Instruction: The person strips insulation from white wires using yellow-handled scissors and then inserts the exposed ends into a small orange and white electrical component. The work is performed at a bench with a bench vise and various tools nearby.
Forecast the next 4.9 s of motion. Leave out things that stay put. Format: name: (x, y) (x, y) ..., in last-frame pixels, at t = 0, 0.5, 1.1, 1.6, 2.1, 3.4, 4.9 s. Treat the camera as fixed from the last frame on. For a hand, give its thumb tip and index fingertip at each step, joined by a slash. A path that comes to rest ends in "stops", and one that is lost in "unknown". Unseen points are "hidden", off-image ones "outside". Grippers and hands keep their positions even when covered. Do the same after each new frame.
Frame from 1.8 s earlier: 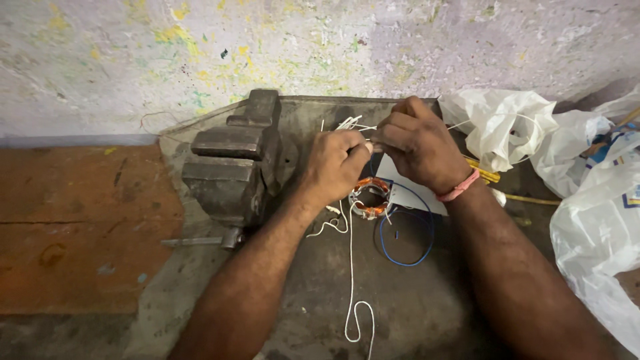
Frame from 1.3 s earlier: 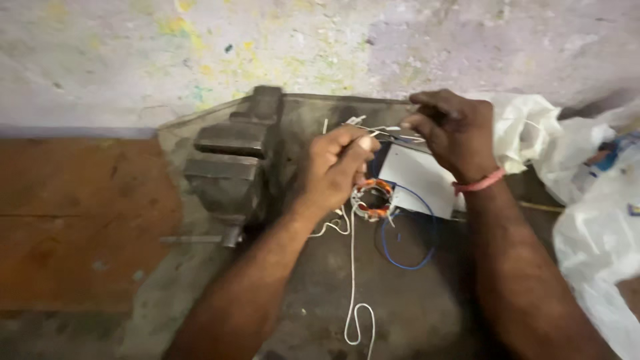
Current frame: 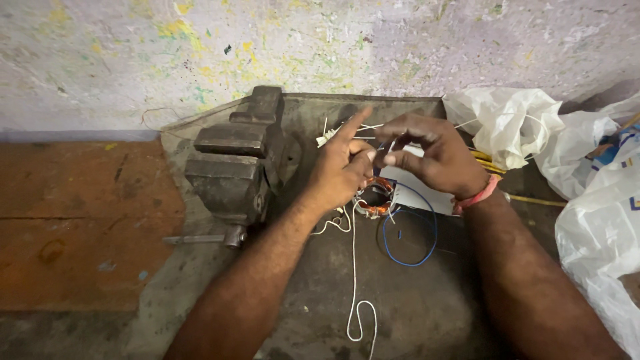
yellow-handled scissors: (482, 162) (482, 162) (482, 162) (482, 162) (449, 171) (456, 207) (426, 203)
left hand: (373, 156)/(369, 108) (376, 151)/(383, 148) (381, 157)/(378, 163) (367, 145)/(368, 140) (373, 156)/(375, 142) (371, 150)/(374, 143) (375, 157)/(378, 156)
right hand: (387, 160)/(381, 148) (385, 149)/(382, 139) (387, 147)/(389, 152) (485, 129)/(485, 124) (478, 169)/(458, 156) (474, 233)/(464, 165) (442, 236)/(432, 189)

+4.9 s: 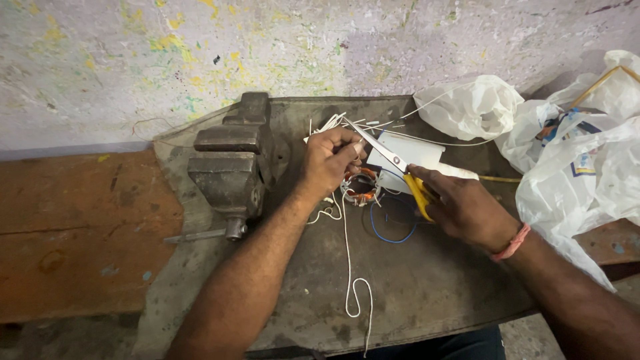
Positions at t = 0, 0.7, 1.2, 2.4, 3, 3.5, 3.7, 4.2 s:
yellow-handled scissors: (405, 173) (455, 145) (461, 164) stops
left hand: (358, 145)/(361, 145) (356, 144)/(359, 137) (352, 148)/(352, 143) (344, 160)/(345, 156) (344, 182)/(344, 177) (359, 209)/(361, 205) (357, 212)/(358, 208) (359, 219)/(359, 213)
right hand: (421, 207)/(409, 166) (472, 166)/(475, 157) (427, 199)/(423, 189) (413, 260)/(396, 245) (379, 226)/(373, 208) (373, 224)/(378, 224) (372, 225)/(376, 222) (374, 229)/(378, 224)

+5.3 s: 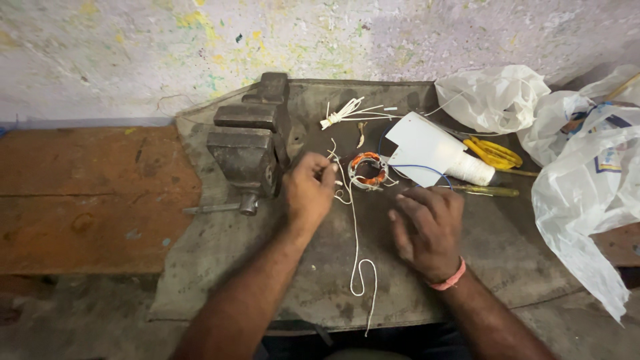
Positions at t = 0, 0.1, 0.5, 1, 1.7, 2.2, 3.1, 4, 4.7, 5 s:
yellow-handled scissors: (482, 151) (482, 151) (475, 145) (473, 147) (543, 143) (489, 186) (473, 191) (489, 183) (450, 133) (419, 115)
white paper sheet: (422, 148) (422, 148) (422, 148) (422, 148) (422, 148) (425, 136) (508, 104) (525, 110) stops
knotted bundle of white wire sleeves: (342, 114) (342, 114) (342, 114) (342, 114) (342, 114) (342, 114) (342, 114) (346, 109) (354, 98) (368, 101)
left hand: (333, 165)/(329, 164) (324, 164)/(321, 164) (315, 164)/(314, 159) (313, 171)/(313, 161) (302, 166)/(303, 151) (406, 140)/(392, 111) (491, 88)/(527, 55) (323, 116)/(325, 105) (346, 109)/(347, 94) (355, 112)/(363, 95)
right hand: (394, 211)/(398, 198) (406, 209)/(411, 198) (495, 155)/(488, 140) (480, 153)/(477, 141) (579, 154)/(589, 153) (528, 198)/(523, 201) (512, 195)/(508, 195) (524, 203)/(526, 202) (449, 154)/(454, 145) (427, 116)/(428, 105)

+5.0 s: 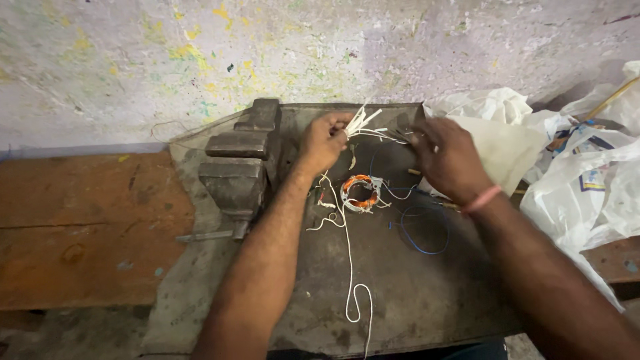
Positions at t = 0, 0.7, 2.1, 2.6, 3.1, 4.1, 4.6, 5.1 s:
yellow-handled scissors: (405, 138) hidden (442, 161) (458, 160) (396, 194) (381, 183) (381, 182) (379, 171)
knotted bundle of white wire sleeves: (356, 125) (367, 125) (349, 144) (350, 145) (369, 150) stops
left hand: (344, 135)/(351, 119) (367, 131)/(368, 115) (332, 105)/(337, 104) (338, 111)/(341, 111) (343, 117)/(341, 113) (353, 121)/(350, 117) (349, 118)/(355, 117) (354, 121)/(358, 120)
right hand: (412, 139)/(413, 128) (402, 120)/(410, 119) (467, 176)/(462, 161) (476, 172)/(475, 153) (419, 219)/(393, 190) (388, 207)/(376, 178) (393, 210)/(379, 179) (387, 196)/(378, 169)

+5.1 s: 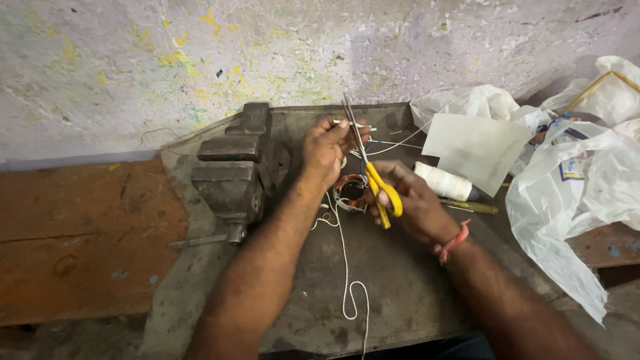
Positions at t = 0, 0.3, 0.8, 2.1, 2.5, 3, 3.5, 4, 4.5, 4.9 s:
yellow-handled scissors: (369, 170) (365, 148) (367, 150) (401, 161) stops
short white sleeve piece: (342, 122) (339, 122) (335, 124) (376, 152) (378, 152) (380, 153) (382, 154) (389, 142) stops
left hand: (344, 123)/(348, 122) (344, 123)/(348, 125) (341, 125)/(345, 127) (369, 147)/(365, 139) (355, 182)/(359, 173) (368, 215)/(366, 203) (361, 174)/(362, 174) (362, 172)/(360, 173) stops
right hand: (378, 195)/(369, 169) (373, 166)/(363, 148) (379, 168)/(365, 149) (387, 156)/(381, 133) (384, 143)/(390, 144) (382, 151)/(388, 148) (388, 144)/(390, 142) (397, 138)/(398, 116) (391, 138)/(391, 121) (396, 134)/(395, 119)

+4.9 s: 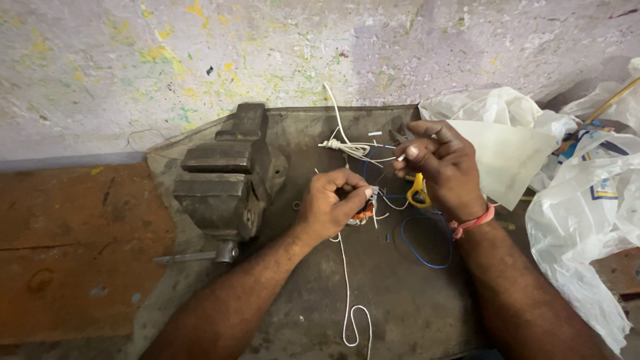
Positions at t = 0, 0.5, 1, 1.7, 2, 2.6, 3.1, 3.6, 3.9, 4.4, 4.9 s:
short white sleeve piece: (401, 158) (398, 161) (396, 166) (383, 186) (386, 189) hidden hidden hidden hidden hidden hidden
left hand: (366, 190)/(364, 191) (368, 193)/(366, 193) (370, 192)/(368, 192) (382, 193)/(377, 180) (384, 198)/(379, 196) (375, 203)/(385, 194) (373, 212)/(373, 206) (363, 224)/(364, 215) (361, 222)/(364, 210) (308, 188)/(316, 170) (315, 204)/(309, 195)
right hand: (411, 146)/(410, 128) (408, 150)/(404, 135) (404, 154)/(399, 142) (389, 182)/(392, 179) (393, 181)/(395, 176) (394, 185)/(395, 178) (395, 188)/(396, 181) (393, 189)/(395, 184) (399, 188)/(397, 182) (450, 139)/(424, 139) (435, 144)/(419, 147)

